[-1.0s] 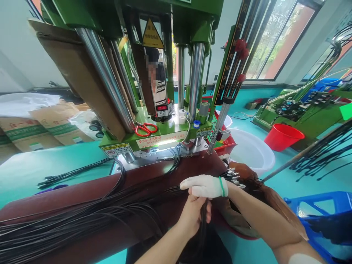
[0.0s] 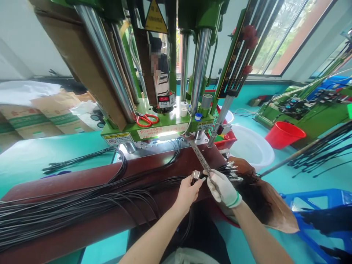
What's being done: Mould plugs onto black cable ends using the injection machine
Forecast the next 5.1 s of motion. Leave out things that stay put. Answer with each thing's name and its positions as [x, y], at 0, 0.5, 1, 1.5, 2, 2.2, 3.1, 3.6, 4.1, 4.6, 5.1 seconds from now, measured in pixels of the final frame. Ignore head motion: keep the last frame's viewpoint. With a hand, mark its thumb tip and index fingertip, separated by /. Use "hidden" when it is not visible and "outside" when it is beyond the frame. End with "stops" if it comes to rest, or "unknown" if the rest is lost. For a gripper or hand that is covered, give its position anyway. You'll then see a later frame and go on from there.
long metal connector holder bar: [202, 160] [199, 160] [201, 162] [198, 163] [198, 163] [197, 164] [197, 164] [195, 167] stops
right hand: [211, 174]/[208, 176] [207, 173]/[201, 173] [209, 172]/[203, 167] [206, 173]/[200, 167] stops

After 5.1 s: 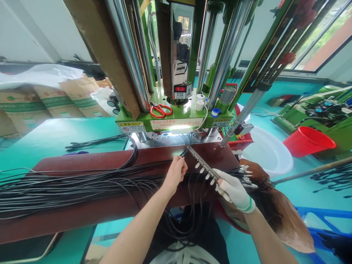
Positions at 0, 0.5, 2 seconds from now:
bunch of black cables with bare metal connectors: [199, 202] [198, 203] [200, 179]
long metal connector holder bar: [205, 165] [203, 167] [190, 160]
left hand: [187, 158]/[184, 164] [193, 162]/[189, 167] [177, 152]/[177, 150]
right hand: [219, 179]/[211, 169] [217, 180]/[209, 170] [206, 151]/[201, 150]

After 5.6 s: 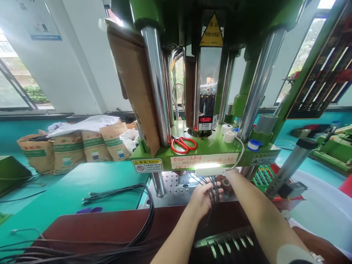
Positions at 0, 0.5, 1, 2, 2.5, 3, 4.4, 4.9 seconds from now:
bunch of black cables with moulded plugs: [212, 192] [220, 202] [215, 214] [204, 197] [206, 196] [209, 196] stops
long metal connector holder bar: hidden hidden [197, 180] [226, 204] [221, 205] stops
left hand: [213, 184]/[213, 180] [214, 187]/[221, 189] [220, 210]/[223, 213] [208, 184]/[209, 187] [208, 184]/[210, 187] [210, 184]/[211, 190] [209, 183]/[209, 191] [211, 185]/[212, 190]

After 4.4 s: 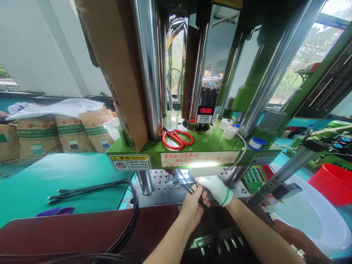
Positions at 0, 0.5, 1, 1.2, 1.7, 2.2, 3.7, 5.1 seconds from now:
bunch of black cables with moulded plugs: [200, 197] [201, 198] [201, 198] [202, 198] [204, 200] [205, 201] [207, 201] [209, 195]
left hand: [203, 183]/[202, 190] [205, 185]/[205, 189] [206, 185]/[203, 192] [207, 185]/[204, 192] [208, 187]/[208, 194] [210, 188]/[212, 195] [216, 196]/[217, 204] [197, 185]/[195, 195]

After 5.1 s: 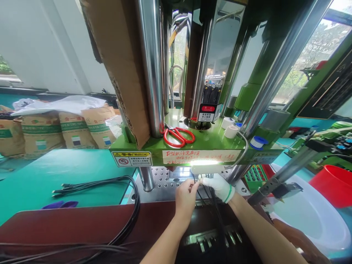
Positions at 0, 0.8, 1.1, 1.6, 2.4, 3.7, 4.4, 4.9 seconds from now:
bunch of black cables with moulded plugs: [209, 193] [207, 194] [207, 194] [204, 192] [200, 191] [207, 189] [209, 192] outside
left hand: [197, 183]/[195, 192] [200, 181]/[200, 190] [202, 182]/[201, 188] [201, 187]/[202, 191] [198, 189]/[201, 190] [202, 187]/[203, 186] [202, 188]/[203, 185] unknown
right hand: [200, 180]/[201, 178] [198, 179]/[196, 184] [198, 179]/[194, 181] [196, 183]/[193, 180] [198, 187]/[192, 182] [203, 176]/[202, 176] [203, 173]/[202, 180] [212, 242]/[195, 221]

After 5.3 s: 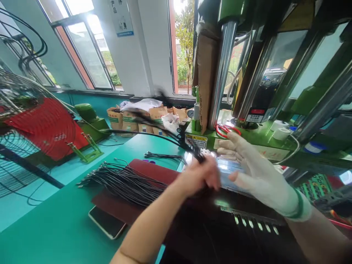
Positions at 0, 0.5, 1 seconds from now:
bunch of black cables with moulded plugs: [193, 152] [163, 155] [178, 160]
left hand: [211, 157]/[210, 173] [167, 148]/[169, 150] [209, 198]/[208, 200]
right hand: [232, 174]/[227, 138] [294, 232]/[276, 213] [285, 233]/[267, 221]

